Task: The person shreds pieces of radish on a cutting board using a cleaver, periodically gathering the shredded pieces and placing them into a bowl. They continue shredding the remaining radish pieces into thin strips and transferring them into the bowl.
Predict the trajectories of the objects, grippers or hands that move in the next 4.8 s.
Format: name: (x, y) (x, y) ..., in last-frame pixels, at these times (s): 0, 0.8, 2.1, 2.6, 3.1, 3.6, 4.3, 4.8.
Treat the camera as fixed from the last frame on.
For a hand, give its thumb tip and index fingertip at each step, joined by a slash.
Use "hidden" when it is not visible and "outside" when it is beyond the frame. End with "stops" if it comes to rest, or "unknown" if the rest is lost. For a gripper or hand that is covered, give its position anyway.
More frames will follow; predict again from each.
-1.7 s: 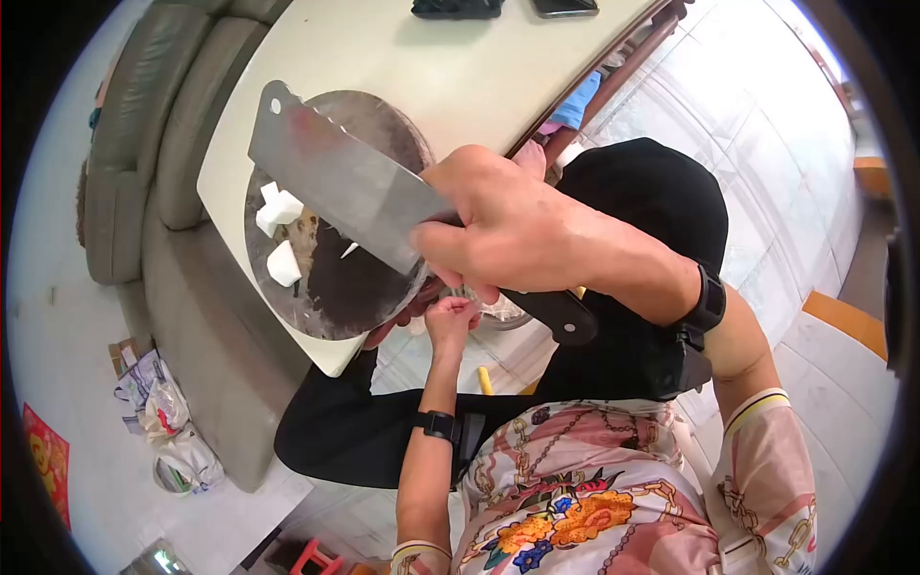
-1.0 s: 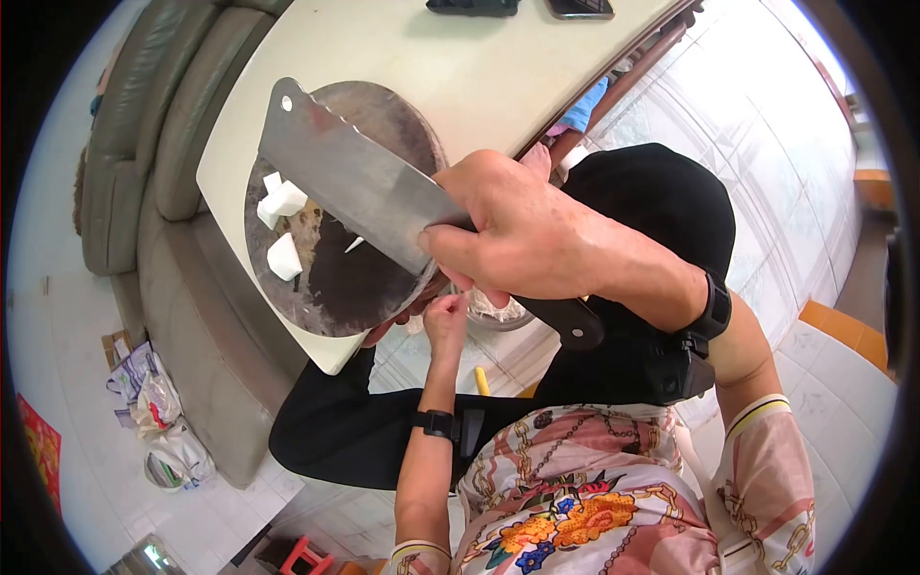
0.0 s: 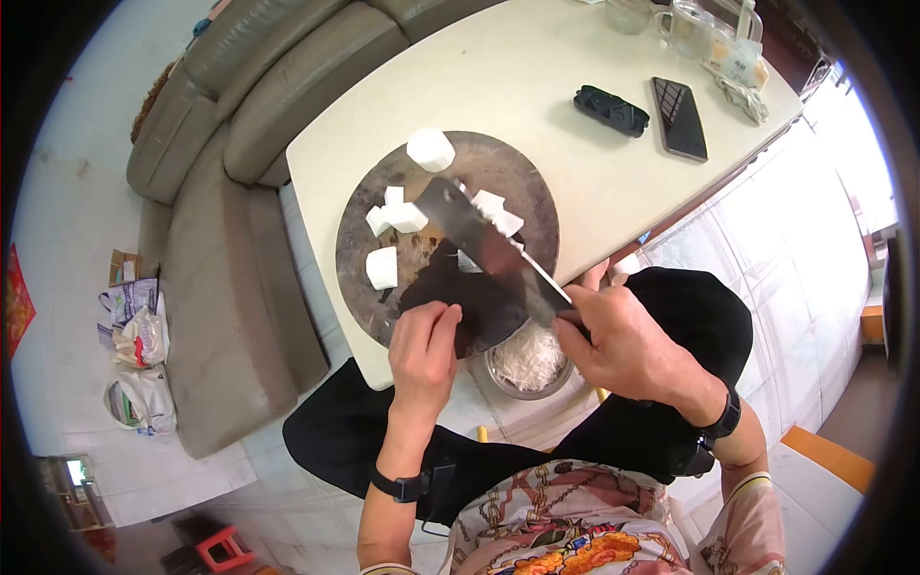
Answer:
steel cleaver: (492, 247) (452, 355) (417, 340) (428, 342) (434, 334) (434, 296) (505, 224) (523, 211)
small thin radish piece: (463, 295) (430, 328) (434, 328) (431, 331) (436, 331) (428, 326) (431, 313) hidden
left hand: (450, 321)/(453, 310) (444, 366)/(445, 346) (453, 360)/(447, 347) (451, 359)/(445, 351) (452, 359)/(447, 350) (446, 348)/(442, 340) (416, 320)/(419, 307) (447, 319)/(443, 306)
right hand: (562, 327)/(585, 334) (549, 398)/(543, 376) (502, 381)/(491, 367) (518, 386)/(509, 374) (520, 385)/(512, 369) (501, 342)/(509, 340) (552, 290)/(565, 311) (568, 277)/(560, 271)

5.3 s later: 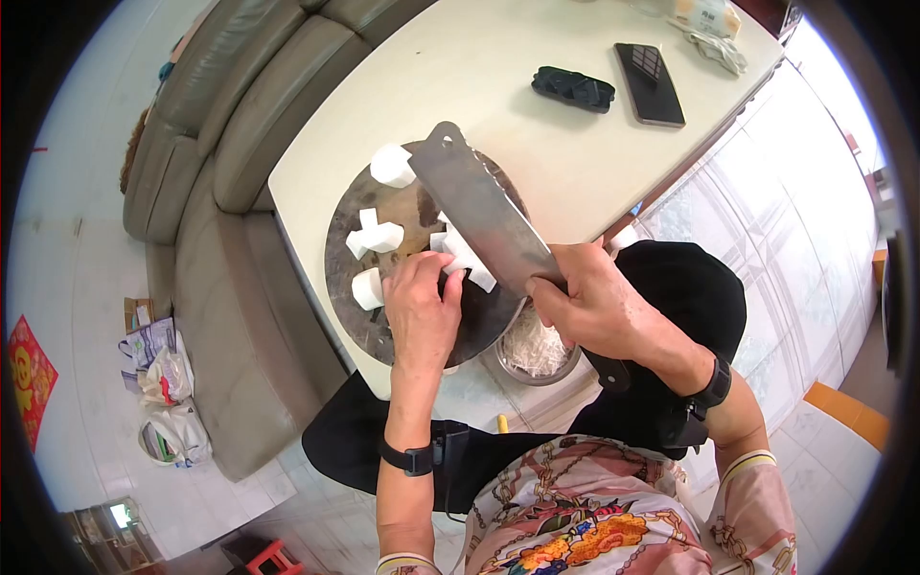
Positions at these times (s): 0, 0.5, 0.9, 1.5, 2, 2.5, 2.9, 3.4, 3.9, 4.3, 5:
steel cleaver: (486, 216) (485, 217) (479, 230) (479, 233) (480, 232) (481, 229) (477, 250) (471, 275) (460, 252) (467, 260) (455, 305)
small stack of radish slices: (456, 263) (455, 303) (455, 330) (458, 311) (461, 309) (453, 306) (451, 293) (448, 295) (450, 298) (451, 304) hidden
left hand: (457, 275)/(447, 257) (439, 315)/(439, 307) (443, 358)/(446, 342) (456, 355)/(456, 336) (471, 318)/(453, 299) (461, 284)/(440, 261) (460, 299)/(441, 277) (454, 299)/(439, 282) (460, 302)/(443, 282) (460, 309)/(441, 284) (467, 318)/(461, 304)
right hand: (539, 283)/(533, 271) (539, 288)/(539, 276) (533, 291)/(532, 292) (533, 293)/(528, 292) (537, 295)/(559, 299) (538, 296)/(560, 303) (540, 312)/(558, 313) (549, 318)/(559, 314) (530, 295)/(542, 289) (542, 302)/(552, 300) (557, 323)/(546, 308)

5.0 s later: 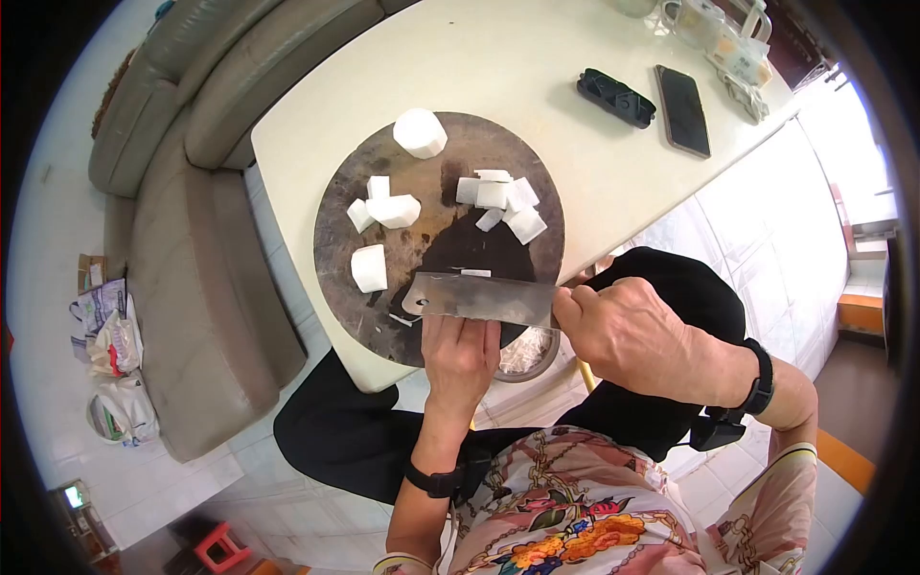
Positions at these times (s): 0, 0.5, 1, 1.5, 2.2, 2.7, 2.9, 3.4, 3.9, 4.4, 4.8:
steel cleaver: (486, 299) (451, 288) (460, 290) (472, 297) (450, 290) (456, 299) (466, 293) (456, 291) (452, 283) (455, 300) (474, 305)
right hand: (593, 330)/(587, 313) (555, 318)/(551, 309) (563, 324)/(557, 314) (571, 337)/(568, 320) (556, 331)/(546, 320) (560, 338)/(549, 326) (568, 333)/(559, 320) (549, 338)/(547, 326) (549, 331)/(541, 323) (556, 344)/(547, 334) (577, 347)/(571, 338)

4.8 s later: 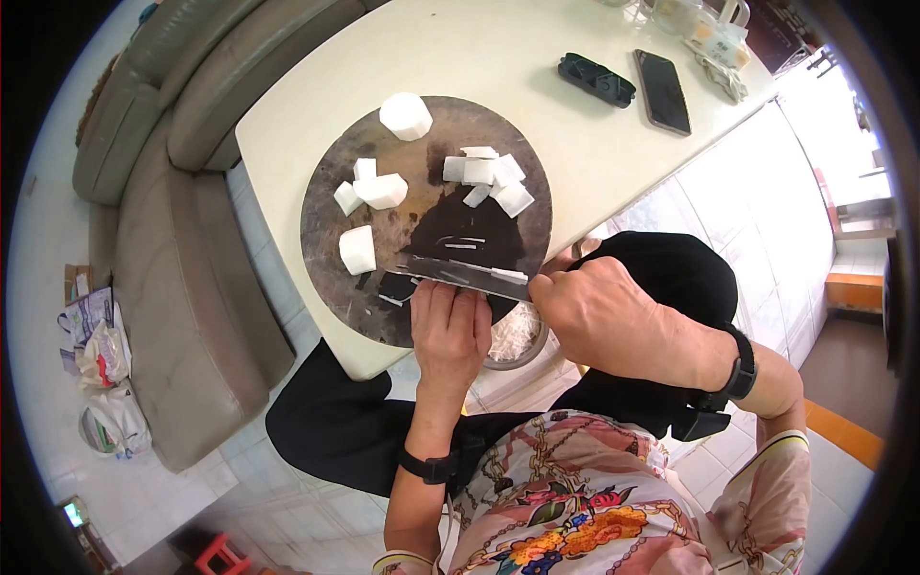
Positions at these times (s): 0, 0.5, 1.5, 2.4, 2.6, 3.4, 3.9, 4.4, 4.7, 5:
steel cleaver: (466, 277) (469, 273) (465, 276) (439, 266) (450, 279) (433, 278) (441, 285) (447, 287) (438, 270) (457, 276)
right hand: (572, 316)/(566, 305) (568, 316)/(566, 303) (561, 321)/(564, 311) (530, 317)/(535, 310) (548, 327)/(547, 317) (534, 326)/(525, 316) (538, 334)/(530, 324) (547, 335)/(541, 325) (533, 321)/(533, 313) (559, 307)/(561, 303)

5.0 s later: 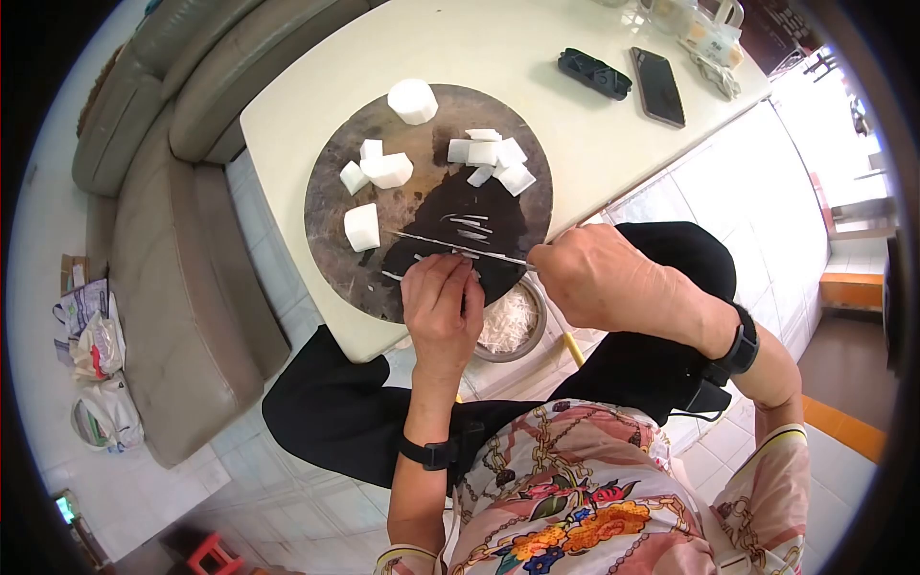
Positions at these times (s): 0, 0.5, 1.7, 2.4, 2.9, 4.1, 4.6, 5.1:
steel cleaver: (463, 249) (454, 219) (462, 254) (450, 230) (466, 252) (461, 259) (460, 260) (452, 254)
small stack of radish slices: hidden (470, 281) (466, 277) (470, 251) (474, 263) hidden hidden hidden
right hand: (562, 280)/(565, 276) (527, 266)/(541, 265) (561, 287)/(558, 279) (543, 278)/(548, 271) (559, 290)/(561, 284) (557, 310)/(552, 300) (555, 311)/(551, 302) (544, 305)/(544, 297)

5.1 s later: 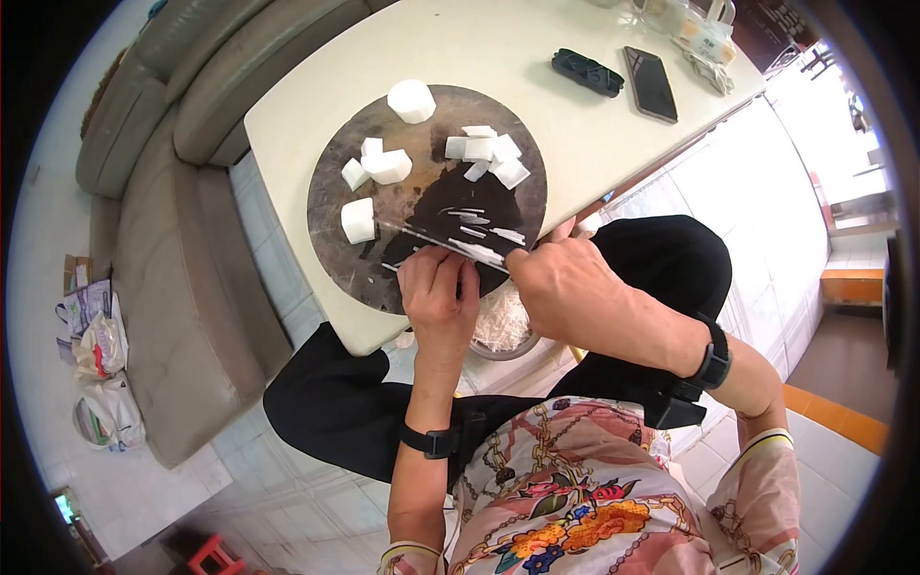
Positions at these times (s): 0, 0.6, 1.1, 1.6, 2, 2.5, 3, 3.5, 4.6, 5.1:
steel cleaver: (448, 243) (453, 242) (453, 231) (448, 241) (464, 216) (461, 232) (463, 259) (447, 253) (432, 259) (448, 263)
small stack of radish slices: hidden hidden hidden hidden (452, 277) (461, 256) (462, 254) (462, 253) hidden hidden
left hand: (465, 264)/(463, 256) (466, 265)/(462, 256) (464, 263)/(463, 254) (463, 263)/(463, 254) (457, 274)/(447, 260) (454, 273)/(457, 257) (455, 285)/(464, 264) (461, 289)/(467, 268) stops
right hand: (539, 292)/(539, 284) (547, 295)/(548, 283) (536, 279)/(538, 270) (539, 278)/(542, 275) (537, 262)/(552, 265) (542, 272)/(554, 273) (560, 293)/(560, 286) (542, 291)/(542, 281) (529, 298)/(524, 291) (543, 301)/(539, 292)

